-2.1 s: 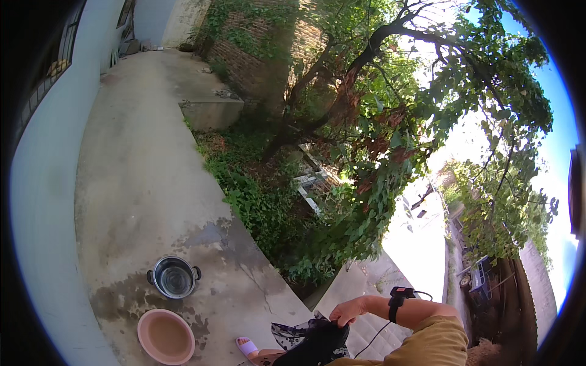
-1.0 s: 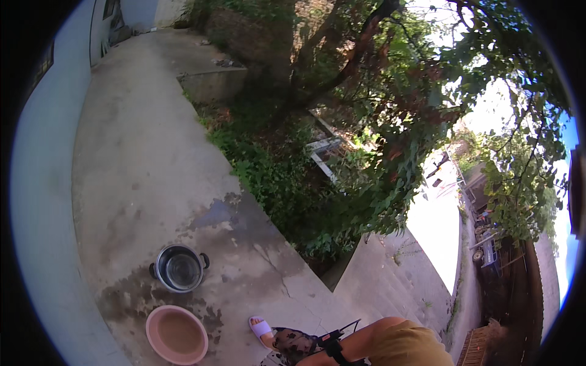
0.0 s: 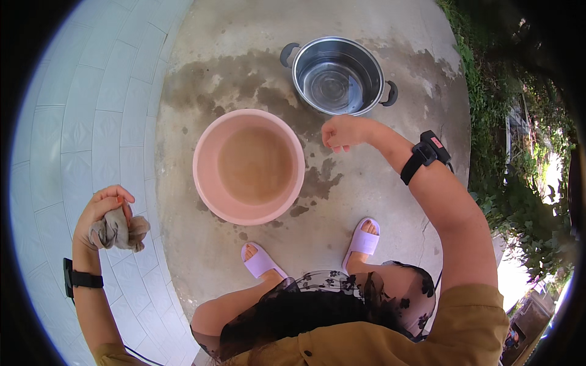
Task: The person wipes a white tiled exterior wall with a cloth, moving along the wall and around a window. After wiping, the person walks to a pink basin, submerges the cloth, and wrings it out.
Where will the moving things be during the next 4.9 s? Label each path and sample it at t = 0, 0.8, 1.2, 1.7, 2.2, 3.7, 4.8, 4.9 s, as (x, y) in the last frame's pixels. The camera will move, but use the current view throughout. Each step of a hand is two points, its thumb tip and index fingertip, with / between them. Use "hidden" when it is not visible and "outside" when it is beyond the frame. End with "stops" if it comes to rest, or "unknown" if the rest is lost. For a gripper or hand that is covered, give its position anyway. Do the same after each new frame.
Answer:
gray cloth: (119, 231) (252, 172) (252, 170) (249, 182) (233, 187) (238, 184) (236, 178) (226, 187)
left hand: (123, 201)/(132, 204) (238, 161)/(237, 149) (232, 167)/(225, 158) (234, 178)/(233, 176) (223, 185)/(224, 168) (215, 172)/(227, 167) (229, 175)/(232, 178) (219, 172)/(228, 174)
right hand: (328, 145)/(328, 148) (248, 157)/(253, 155) (258, 163)/(258, 158) (257, 177)/(258, 172) (245, 175)/(232, 157) (204, 197)/(209, 190) (241, 170)/(244, 164) (217, 187)/(219, 180)

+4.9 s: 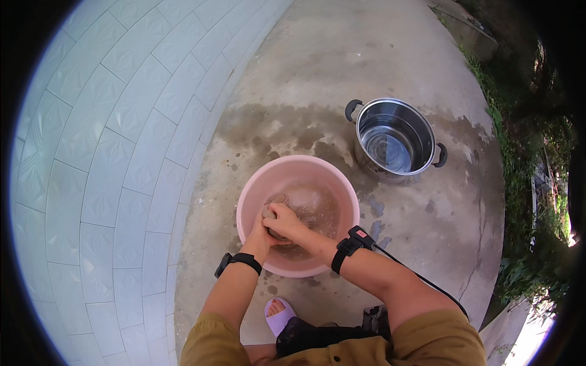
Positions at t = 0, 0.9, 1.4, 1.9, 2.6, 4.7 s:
gray cloth: (277, 222) (296, 226) (285, 222) (285, 231) (282, 220) (289, 221)
left hand: (273, 206)/(280, 213) (286, 229)/(273, 220) (263, 209)/(276, 212) (276, 213)/(281, 212) (281, 222)/(278, 214) (280, 225)/(273, 231)
right hand: (271, 218)/(274, 213) (318, 205)/(322, 195) (249, 220)/(258, 223) (282, 208)/(289, 206) (298, 218)/(293, 210) (303, 220)/(310, 211)

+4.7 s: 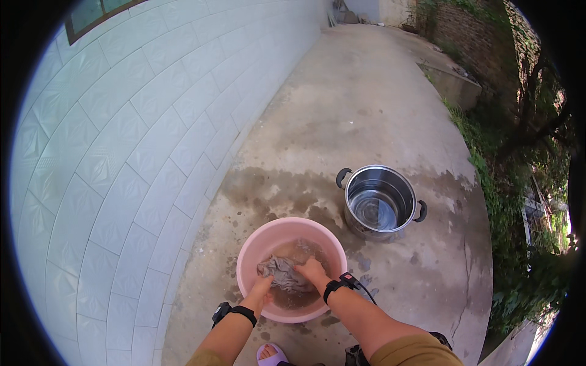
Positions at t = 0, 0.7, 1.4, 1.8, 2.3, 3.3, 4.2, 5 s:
gray cloth: (284, 273) (292, 286) (295, 270) (280, 288) (291, 268) (280, 273) (292, 270) (281, 275)
left hand: (276, 275)/(269, 280) (278, 265)/(290, 265) (276, 271)/(274, 279) (271, 274)/(280, 275) (276, 268)/(266, 268) (278, 267)/(281, 266) (280, 266)/(286, 267) (273, 254)/(289, 260)
right hand: (297, 272)/(302, 265) (279, 257)/(287, 257) (300, 262)/(304, 260) (273, 272)/(279, 271) (304, 256)/(309, 248) (285, 260)/(289, 259) (294, 252)/(299, 256) (277, 272)/(281, 269)

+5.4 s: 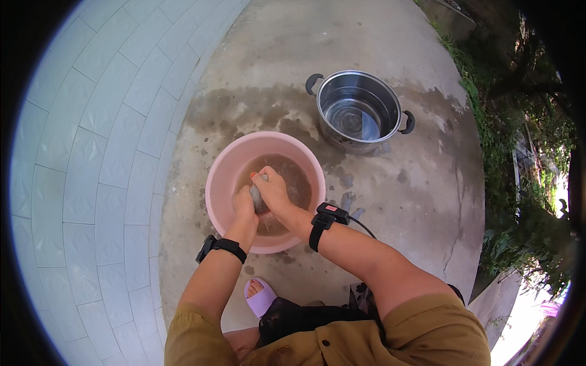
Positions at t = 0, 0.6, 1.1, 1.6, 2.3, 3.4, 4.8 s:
gray cloth: (257, 196) (248, 206) (276, 217) hidden hidden (273, 200) (290, 209)
pink plastic basin: (266, 192) (266, 192) (266, 192) (266, 192) (266, 192) (266, 192) (359, 199)
left hand: (247, 179)/(255, 181) (244, 171)/(261, 179) (290, 201)/(300, 219) (294, 194)/(291, 202) (284, 200)/(284, 209) (267, 174)/(279, 181) (298, 187)/(303, 189)
right hand: (253, 173)/(258, 176) (248, 204)/(251, 200) (276, 255)/(271, 257) (265, 192)/(263, 191) (264, 244)/(268, 237) (264, 180)/(265, 178) (408, 232)/(403, 219)

